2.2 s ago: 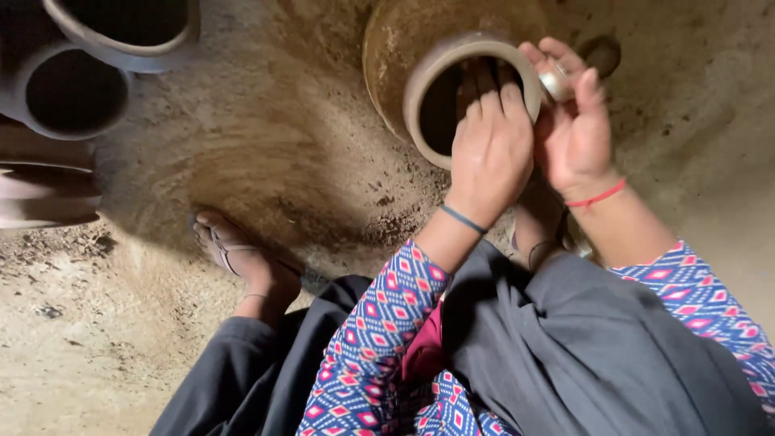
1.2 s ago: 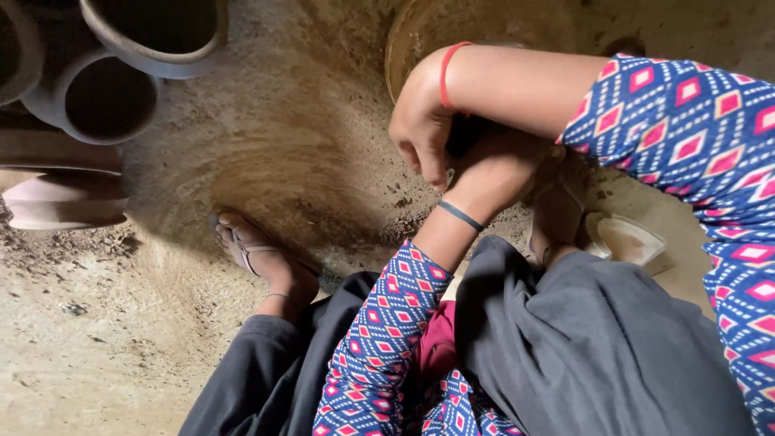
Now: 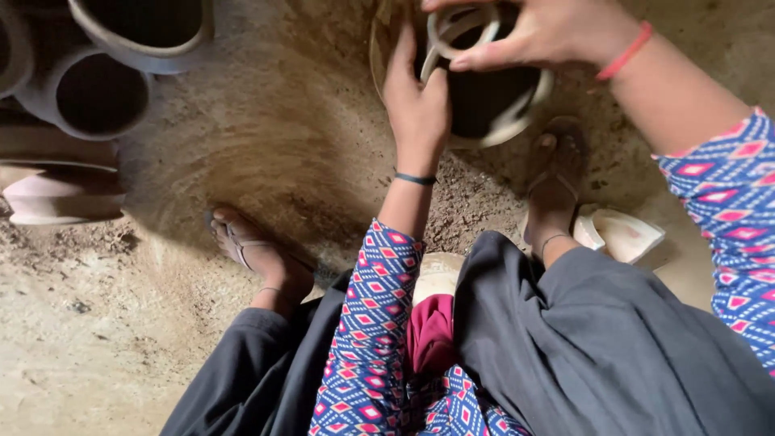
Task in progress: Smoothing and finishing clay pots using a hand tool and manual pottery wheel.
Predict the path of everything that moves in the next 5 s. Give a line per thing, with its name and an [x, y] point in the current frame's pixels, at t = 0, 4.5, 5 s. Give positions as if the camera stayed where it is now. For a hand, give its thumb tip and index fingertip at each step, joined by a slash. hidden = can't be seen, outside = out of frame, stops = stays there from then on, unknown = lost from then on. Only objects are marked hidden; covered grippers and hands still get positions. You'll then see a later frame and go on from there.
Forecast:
pinkish-brown clay pot with a seam: [64, 197] [354, 135] [704, 241]
metal ring scraping tool: [464, 29] outside hidden
left hand: [438, 68]/[413, 22] [165, 82]/[227, 66] unknown
right hand: [478, 68]/[463, 16] outside [589, 210]/[589, 161]

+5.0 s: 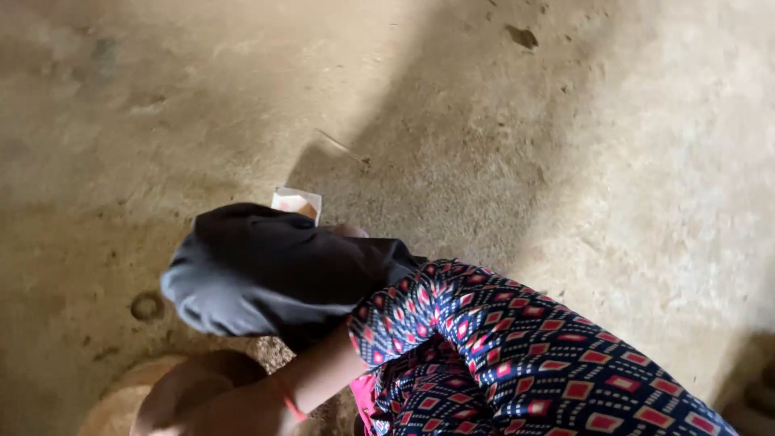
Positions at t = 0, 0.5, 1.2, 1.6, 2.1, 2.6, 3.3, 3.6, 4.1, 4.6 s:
pinkish-brown clay pot with a seam: [200, 394] outside outside outside outside outside outside outside outside outside
metal ring scraping tool: hidden hidden [236, 435] [255, 432] outside outside outside outside outside outside
right hand: outside/[173, 433] [261, 403]/[248, 398] outside/[216, 423] outside/[249, 426] outside outside outside outside outside outside

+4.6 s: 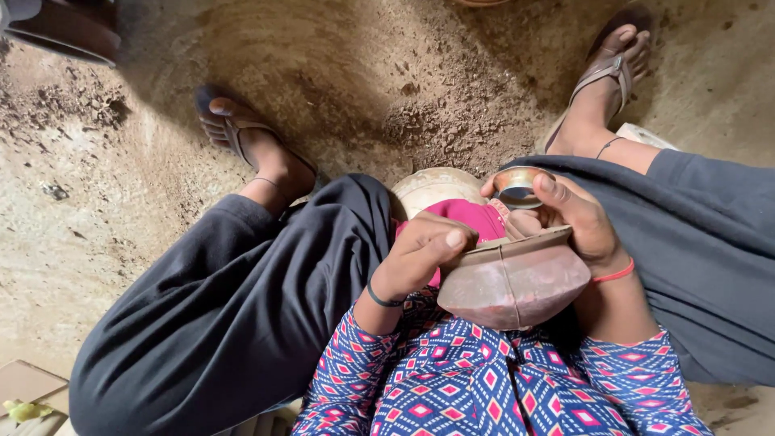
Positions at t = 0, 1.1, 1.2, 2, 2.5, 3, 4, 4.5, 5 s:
pinkish-brown clay pot with a seam: [513, 280] [497, 275] [494, 270] [486, 247] [511, 259] [481, 241] [512, 277] [491, 261] [493, 268]
metal ring scraping tool: [522, 188] [514, 188] [544, 173] [553, 298] [556, 211] [560, 272] [534, 211] [585, 268] [571, 322]
left hand: [460, 239]/[447, 263] [460, 234]/[445, 261] [445, 223]/[441, 253] [436, 284]/[499, 215] [528, 348]/[535, 322] [404, 232]/[467, 207] [522, 349]/[541, 318] [421, 246]/[476, 202] [462, 340]/[514, 296]
right hand: [540, 176]/[487, 195] [519, 187]/[489, 187] [551, 175]/[507, 171] [529, 307]/[551, 257] [557, 241]/[549, 191] [556, 270]/[555, 198] [556, 220]/[512, 184] [576, 276]/[567, 198] [547, 334]/[567, 276]

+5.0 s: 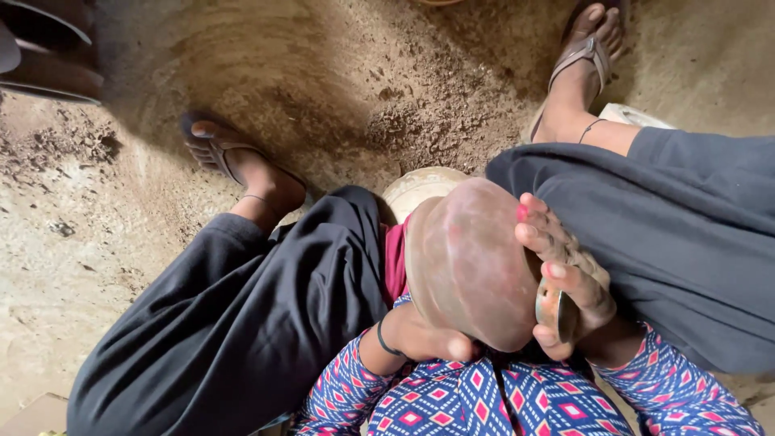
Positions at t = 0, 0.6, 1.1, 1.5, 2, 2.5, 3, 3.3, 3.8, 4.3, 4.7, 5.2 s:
pinkish-brown clay pot with a seam: [476, 263] [505, 244] [482, 241] [469, 245] [472, 245] [475, 244] [476, 241] [474, 243] [474, 238] [469, 225] [473, 239] [448, 235]
metal ring scraping tool: [555, 310] [537, 161] [482, 294] [472, 284] [474, 285] [474, 280] [473, 276] [474, 267] [477, 261] [474, 263] [496, 286] [525, 296]
left hand: [452, 338]/[504, 289] [503, 338]/[497, 316] [428, 263]/[490, 261] [433, 259]/[477, 258] [429, 253]/[485, 262] [438, 249]/[463, 285] [437, 247]/[476, 281] [438, 246]/[483, 261] [469, 310]/[482, 239] [463, 296]/[464, 228] [460, 305]/[476, 225] [411, 293]/[438, 206]
right hand: [534, 325]/[545, 264] [549, 178]/[505, 153] [452, 292]/[486, 244] [445, 286]/[458, 238] [437, 293]/[462, 236] [451, 274]/[458, 233] [440, 278]/[460, 229] [453, 278]/[455, 225] [472, 283]/[458, 227] [466, 274]/[461, 222] [466, 292]/[486, 235] [495, 304]/[520, 251]

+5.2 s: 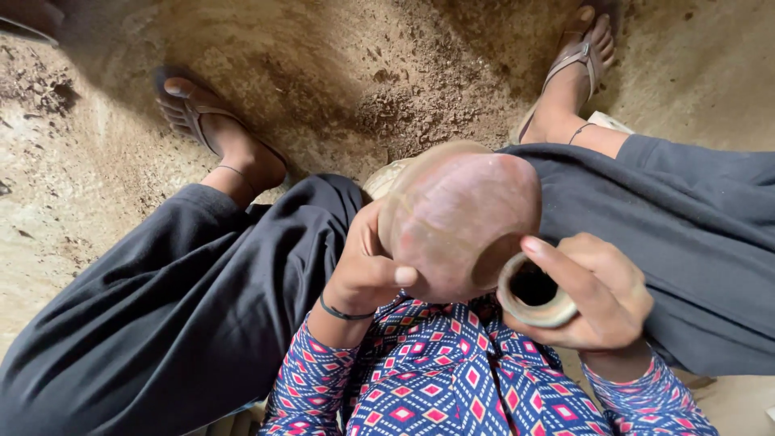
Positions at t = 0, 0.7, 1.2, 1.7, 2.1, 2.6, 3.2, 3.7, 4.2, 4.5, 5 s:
pinkish-brown clay pot with a seam: [463, 222] [505, 228] [504, 218] [498, 227] [491, 229] [486, 233] [483, 226] [473, 208] [478, 223] [478, 224] [473, 220]
metal ring scraping tool: [538, 288] [567, 216] [589, 236] [493, 271] [493, 268] [488, 265] [508, 264] [479, 242] [498, 256] [497, 256] [545, 290]
left hand: [423, 277]/[450, 193] [505, 316]/[491, 247] [502, 253]/[505, 248] [441, 235]/[501, 235] [459, 229]/[485, 265] [457, 222]/[485, 271] [450, 211]/[487, 235] [442, 211]/[473, 234] [425, 193]/[468, 198] [424, 194]/[467, 200] [396, 175]/[443, 164]
right hand: [502, 295]/[539, 242] [542, 232]/[562, 184] [563, 265]/[595, 187] [458, 284]/[489, 231] [454, 279]/[481, 226] [457, 278]/[477, 223] [497, 276]/[491, 222] [469, 262]/[476, 207] [469, 270]/[497, 208] [475, 269]/[495, 213] [499, 294]/[555, 240]

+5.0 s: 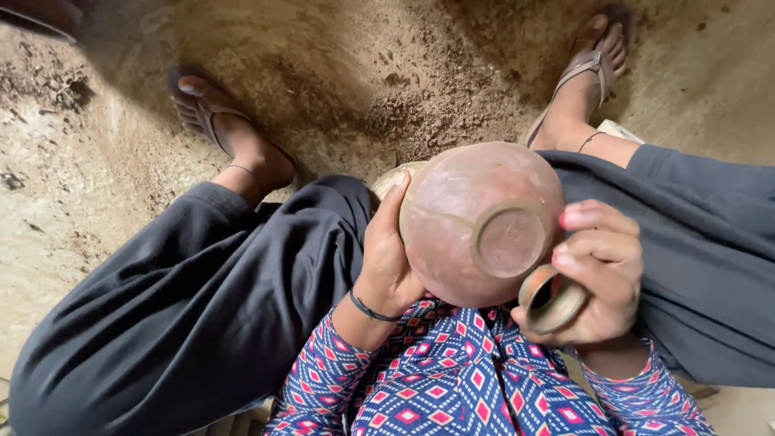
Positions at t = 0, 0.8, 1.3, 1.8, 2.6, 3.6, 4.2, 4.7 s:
pinkish-brown clay pot with a seam: [481, 224] [504, 241] [495, 217] [516, 248] [521, 250] [506, 230] [504, 228] [514, 233]
metal ring scraping tool: [553, 298] [523, 157] [503, 329] [547, 161] [614, 206] [500, 300] [491, 337] [584, 172]
left hand: [403, 176]/[451, 166] [494, 314]/[486, 303] [464, 225]/[496, 236] [513, 324]/[478, 304] [516, 323]/[495, 308] [468, 250]/[510, 250] [450, 236]/[504, 242] [501, 295]/[467, 288]
right hand: [506, 300]/[566, 248] [548, 167]/[505, 154] [503, 297]/[504, 259] [611, 177]/[557, 166] [612, 213]/[583, 165] [467, 320]/[498, 259] [477, 315]/[493, 283] [585, 176]/[557, 147]

